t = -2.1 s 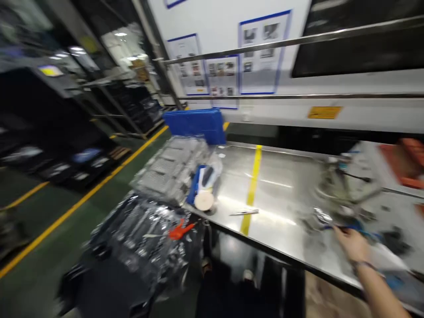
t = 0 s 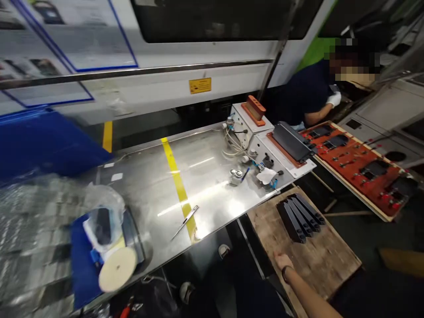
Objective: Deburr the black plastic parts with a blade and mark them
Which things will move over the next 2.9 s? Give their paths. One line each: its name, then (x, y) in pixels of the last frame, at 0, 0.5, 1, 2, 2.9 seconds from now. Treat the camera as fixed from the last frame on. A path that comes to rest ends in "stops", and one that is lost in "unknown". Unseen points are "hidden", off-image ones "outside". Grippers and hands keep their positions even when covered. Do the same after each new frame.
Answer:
metal deburring blade: (185, 222) (185, 222) (185, 222) (193, 237) outside
black plastic part: (290, 222) (276, 236) (242, 271) hidden hidden

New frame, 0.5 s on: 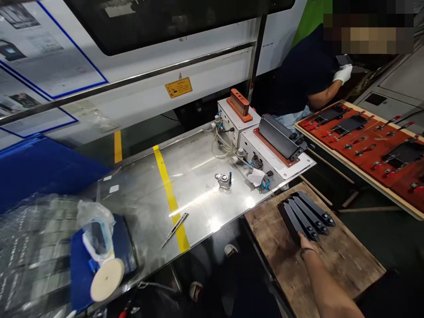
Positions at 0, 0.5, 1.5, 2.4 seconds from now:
metal deburring blade: (175, 230) (175, 230) (174, 249) outside
black plastic part: (256, 251) (188, 305) hidden hidden

